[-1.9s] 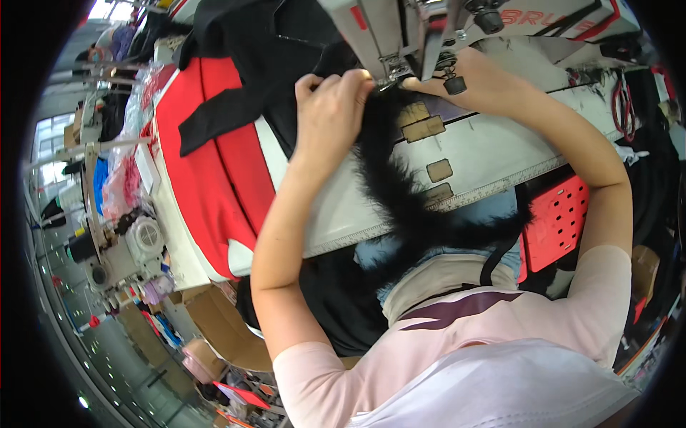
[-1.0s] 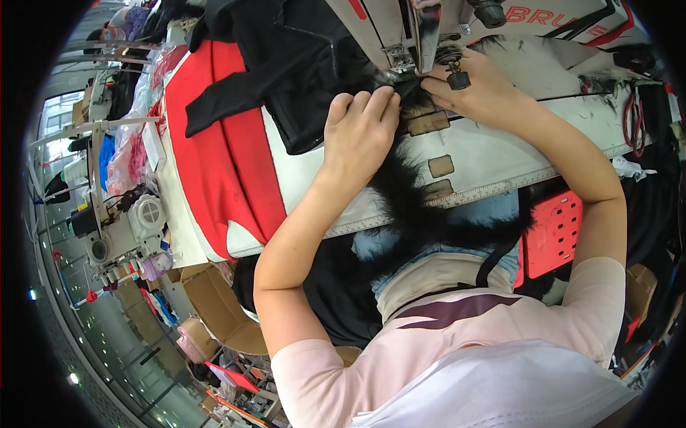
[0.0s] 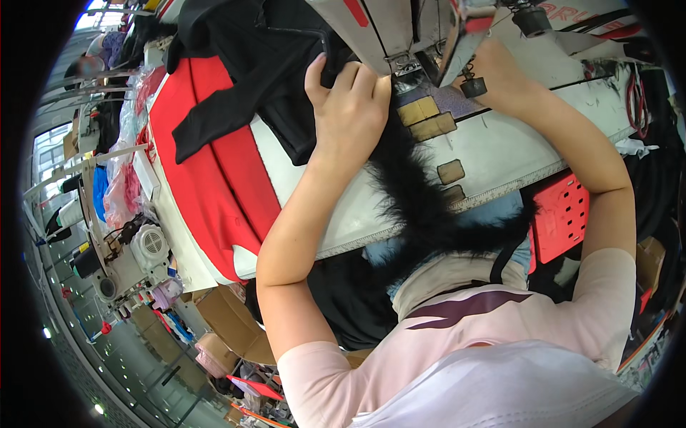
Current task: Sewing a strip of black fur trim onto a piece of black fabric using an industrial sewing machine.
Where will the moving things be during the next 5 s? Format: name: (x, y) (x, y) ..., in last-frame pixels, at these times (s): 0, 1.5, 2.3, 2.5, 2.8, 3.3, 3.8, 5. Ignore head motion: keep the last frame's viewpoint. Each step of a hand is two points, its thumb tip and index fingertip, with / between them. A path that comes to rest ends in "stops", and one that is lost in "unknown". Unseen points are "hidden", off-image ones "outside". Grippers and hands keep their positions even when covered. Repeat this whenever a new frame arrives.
black fabric garment: (268, 64) (265, 57) (265, 64) (253, 76) (262, 82) (275, 81) (262, 78) (272, 60)
left hand: (374, 88)/(380, 91) (393, 92)/(392, 84) (385, 96)/(388, 84) (334, 105)/(347, 81) (358, 89)/(363, 74) (377, 98)/(387, 80) (357, 90)/(371, 75) (367, 97)/(380, 85)
right hand: (451, 77)/(453, 71) (452, 82)/(441, 69) (451, 95)/(425, 86) (454, 92)/(418, 83) (457, 73)/(415, 71) (452, 89)/(415, 87) (441, 99)/(413, 89) (454, 86)/(453, 78)

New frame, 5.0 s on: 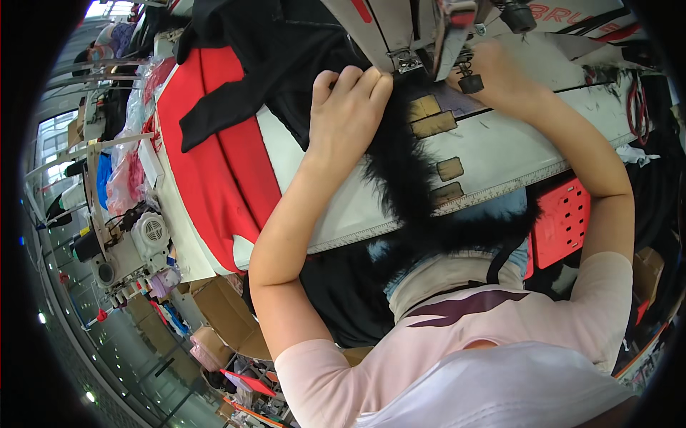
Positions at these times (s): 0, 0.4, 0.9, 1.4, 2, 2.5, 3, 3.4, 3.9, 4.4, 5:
black fur trim strip: (403, 184) (400, 182) (402, 185) (400, 184) (395, 186) (399, 188) (391, 186) (388, 191) (384, 189) (390, 200) (386, 197)
black fabric garment: (281, 56) (280, 57) (279, 62) (278, 61) (276, 55) (287, 54) (287, 62) (275, 61) (281, 70) (281, 66) (277, 64)
left hand: (371, 95)/(384, 83) (361, 89)/(377, 76) (370, 81)/(381, 74) (369, 81)/(379, 77) (363, 89)/(368, 82) (395, 94)/(402, 83) (310, 102)/(277, 116) (370, 86)/(364, 74) (238, 105)/(219, 91) (372, 92)/(377, 81) (374, 88)/(378, 77)
right hand: (456, 86)/(455, 79) (455, 76)/(455, 68) (470, 76)/(468, 69) (462, 69)/(459, 55) (464, 74)/(467, 67) (446, 90)/(413, 79) (444, 90)/(423, 77) (439, 84)/(420, 71) (445, 84)/(422, 72) (447, 83)/(413, 72) (429, 83)/(421, 71)

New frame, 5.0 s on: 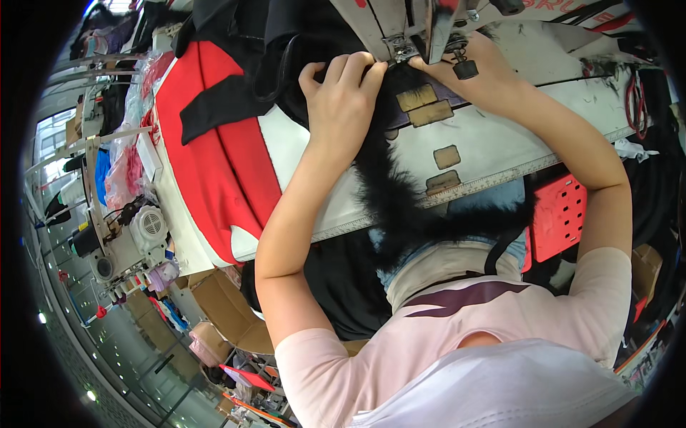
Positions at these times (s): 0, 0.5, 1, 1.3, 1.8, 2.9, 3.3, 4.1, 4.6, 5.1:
black fabric garment: (277, 53) (277, 56) (286, 54) (282, 57) (279, 55) (283, 57) (281, 51) (283, 58) (290, 50) (283, 53)
left hand: (373, 78)/(377, 67) (381, 73)/(381, 73) (381, 73)/(387, 72) (383, 69)/(384, 71) (383, 69)/(384, 67) (377, 69)/(379, 74) (374, 64)/(376, 69) (394, 78)/(396, 67) (386, 98)/(395, 81) (382, 82)/(384, 68)
right hand: (427, 73)/(420, 61) (436, 74)/(435, 60) (468, 79)/(474, 80) (469, 75)/(474, 73) (458, 62)/(460, 53) (456, 64)/(463, 62) (456, 58)/(464, 55) (430, 76)/(415, 58) (475, 59)/(458, 48) (437, 78)/(413, 65)

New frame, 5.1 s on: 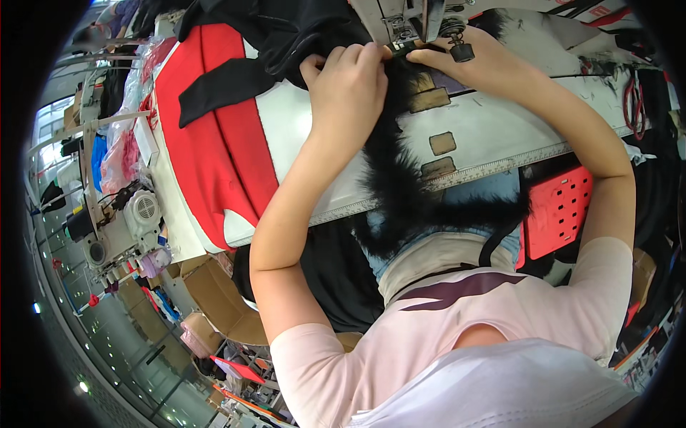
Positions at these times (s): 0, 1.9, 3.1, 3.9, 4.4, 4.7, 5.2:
black fur trim strip: (390, 173) (389, 162) (393, 154) (396, 158) stops
black fabric garment: (284, 37) (289, 29) (285, 27) (285, 49) (285, 52) (273, 78) (274, 75)
left hand: (380, 69)/(384, 56) (374, 72)/(384, 60) (380, 57)/(382, 52) (261, 103)/(257, 117) (253, 79)/(256, 54) (261, 160)/(238, 146) (373, 69)/(373, 54)
right hand: (436, 68)/(412, 54) (432, 63)/(431, 51) (431, 60)/(437, 49) (440, 56)/(440, 50) (425, 45)/(433, 40) (420, 49)/(427, 40) (435, 41)/(440, 31)

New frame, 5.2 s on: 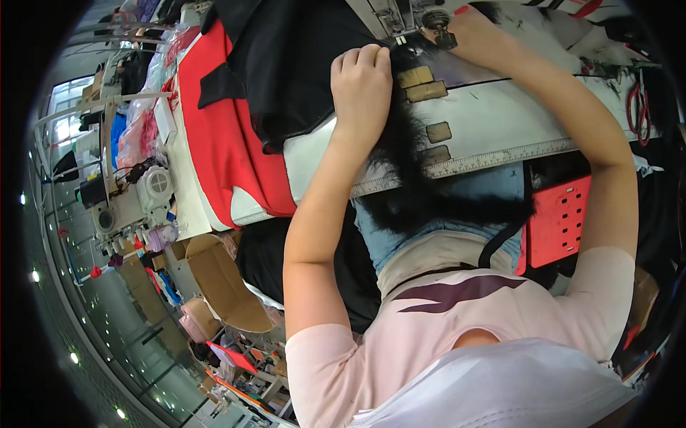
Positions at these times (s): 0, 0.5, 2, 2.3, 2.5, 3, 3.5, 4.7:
black fabric garment: (289, 66) (295, 51) (297, 54) (295, 44) (292, 46) (292, 47) (289, 45) (297, 48)
left hand: (379, 65)/(380, 51) (392, 62)/(404, 51) (395, 74)/(403, 63) (387, 59)/(391, 58) (387, 57)/(390, 56) (383, 51)/(384, 55) (373, 68)/(379, 54) (393, 58)/(395, 53)
right hand: (441, 43)/(446, 33) (465, 55)/(465, 43) (445, 70)/(443, 54) (446, 63)/(448, 53) (449, 59)/(449, 54) (436, 53)/(437, 44) (429, 47)/(437, 35) (438, 59)/(425, 48)

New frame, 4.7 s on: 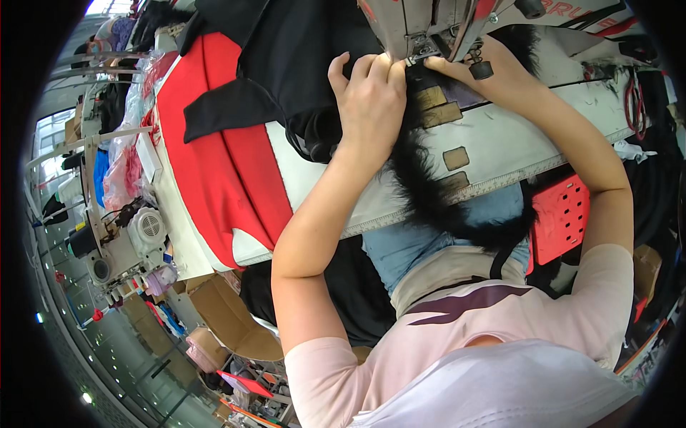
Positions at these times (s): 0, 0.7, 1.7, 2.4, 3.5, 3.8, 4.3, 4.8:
black fabric garment: (289, 70) (287, 64) (285, 62) (292, 59) (296, 66) (292, 69) (295, 71) (291, 53)
left hand: (396, 75)/(399, 69) (396, 73)/(395, 72) (387, 72)/(390, 66) (395, 85)/(399, 71) (402, 83)/(396, 84) (400, 82)/(392, 84) (401, 83)/(397, 85) (391, 72)/(393, 66)
right hand: (445, 74)/(431, 62) (437, 68)/(444, 62) (431, 60)/(442, 51) (460, 71)/(459, 54) (449, 69)/(430, 59) (443, 69)/(431, 56) (438, 69)/(438, 62) (436, 71)/(442, 58)

